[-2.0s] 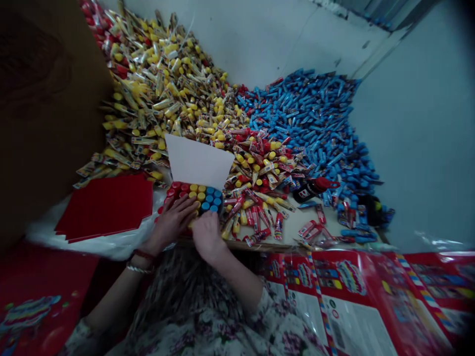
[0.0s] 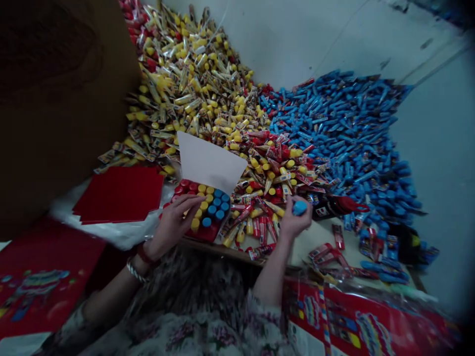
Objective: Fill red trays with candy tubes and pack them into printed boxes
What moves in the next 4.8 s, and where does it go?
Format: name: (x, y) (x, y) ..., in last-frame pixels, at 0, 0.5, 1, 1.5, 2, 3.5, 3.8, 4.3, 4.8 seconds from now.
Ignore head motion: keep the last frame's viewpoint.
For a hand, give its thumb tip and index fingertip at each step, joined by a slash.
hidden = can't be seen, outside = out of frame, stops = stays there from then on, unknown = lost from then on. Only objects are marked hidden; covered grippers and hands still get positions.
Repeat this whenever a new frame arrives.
blue candy tube: hidden (196, 239) (197, 237) (199, 235) (199, 238) (193, 229) hidden hidden hidden
blue candy tube: (299, 208) (225, 258) (235, 220) (223, 225) (220, 227) (216, 222) stops
blue candy tube: hidden hidden hidden hidden hidden hidden (283, 218) (283, 215) (264, 224)
left hand: (202, 206)/(209, 200) (195, 231)/(196, 211) (199, 240)/(204, 228) (194, 243)/(202, 232) (182, 248)/(202, 241) (181, 234)/(205, 229) (182, 238)/(202, 232) (192, 244)/(204, 242) (186, 242)/(201, 239)
right hand: (292, 199)/(294, 201) (217, 259)/(222, 232) (236, 225)/(241, 209) (219, 229)/(217, 220) (223, 231)/(216, 225) unknown

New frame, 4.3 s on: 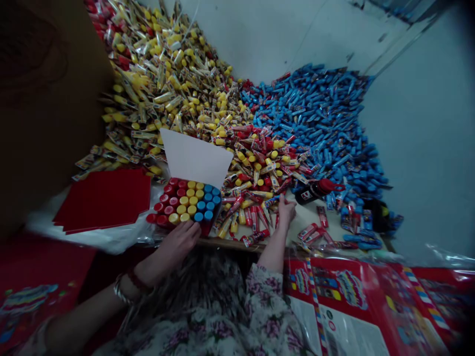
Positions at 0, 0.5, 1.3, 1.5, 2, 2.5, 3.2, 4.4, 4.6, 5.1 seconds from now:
blue candy tube: (272, 202) (255, 210) (217, 226) (214, 224) (211, 216) (207, 226) hidden hidden hidden hidden
left hand: (188, 238)/(199, 235) (182, 236)/(196, 232) (178, 224)/(181, 207) (163, 219)/(164, 199) (181, 223)/(181, 202) (186, 237)/(201, 222) (162, 228)/(164, 213) (197, 243)/(204, 226) stops
right hand: (280, 196)/(283, 200) (261, 207)/(267, 199) (213, 226)/(217, 222) (211, 223)/(213, 220) (210, 215)/(217, 221) (205, 230)/(207, 225) (208, 233)/(205, 229) (237, 190)/(230, 190) (248, 154)/(226, 165) (201, 196)/(214, 188)

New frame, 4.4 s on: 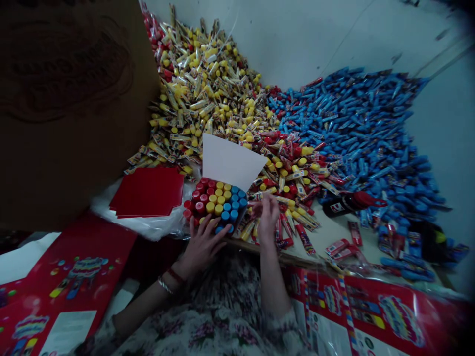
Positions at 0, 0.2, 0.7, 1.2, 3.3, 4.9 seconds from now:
red printed candy display box: (217, 207) (215, 207) (213, 205) (215, 206) (222, 218) (220, 220)
left hand: (223, 241)/(231, 226) (223, 241)/(230, 226) (223, 243)/(230, 227) (220, 242)/(226, 224) (197, 244)/(189, 224) unknown
right hand: (267, 193)/(258, 194) (280, 160)/(256, 169) (235, 196)/(245, 190) (237, 215)/(235, 205) (264, 201)/(245, 197) (216, 180)/(213, 177)

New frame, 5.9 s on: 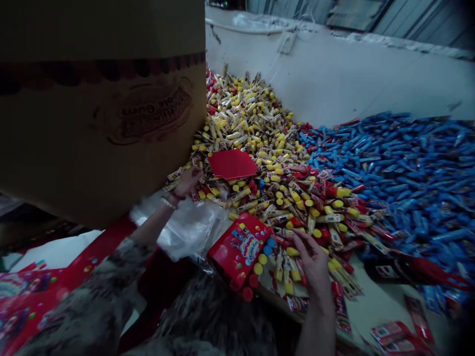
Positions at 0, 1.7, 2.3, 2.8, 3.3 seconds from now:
clear plastic bag: hidden (174, 233) (198, 219) (241, 195) (262, 183)
right hand: (293, 238)/(290, 231) (172, 210)/(177, 216) (202, 174)/(212, 177) (270, 172)/(279, 171) (299, 164)/(306, 168)

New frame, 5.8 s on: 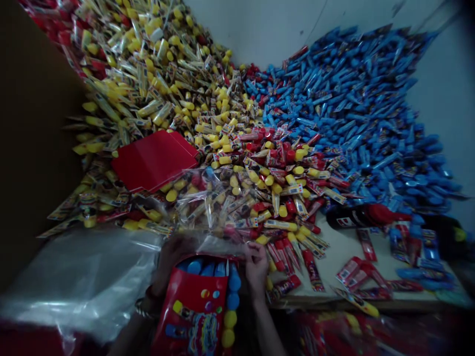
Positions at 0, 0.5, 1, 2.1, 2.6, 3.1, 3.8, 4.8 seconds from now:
clear plastic bag: (210, 216) (212, 220) (212, 223) (210, 227) (211, 224) (210, 227) (208, 226) (207, 239)
left hand: (188, 241)/(187, 241) (189, 243)/(193, 246) (191, 247)/(192, 249) (182, 269)/(182, 265) (178, 265)/(182, 246) (180, 247)/(178, 250) (182, 242)/(177, 248) (170, 283)/(168, 290)
right hand: (247, 247)/(249, 246) (247, 252)/(247, 252) (247, 265)/(244, 265) (242, 280)/(237, 275) (242, 284)/(236, 277) (246, 268)/(244, 271) (236, 265)/(234, 267) (240, 297)/(240, 306)

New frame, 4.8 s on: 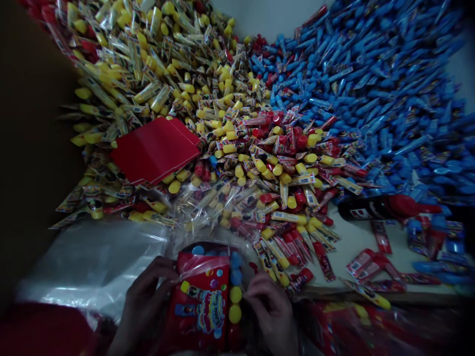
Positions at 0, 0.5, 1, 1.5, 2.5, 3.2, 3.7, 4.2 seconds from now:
red printed candy display box: (203, 302) (203, 302) (203, 302) outside outside stops
clear plastic bag: (212, 232) (210, 247) (206, 289) outside outside outside outside outside
left hand: (176, 275)/(174, 282) (166, 295)/(167, 293) outside outside outside/(85, 319) outside/(116, 299) outside/(129, 338) outside/(132, 316)
right hand: (247, 291)/(246, 300) (256, 307)/(244, 294) outside outside (146, 341)/(147, 291) outside/(79, 328) (98, 350)/(112, 317) outside/(108, 323)

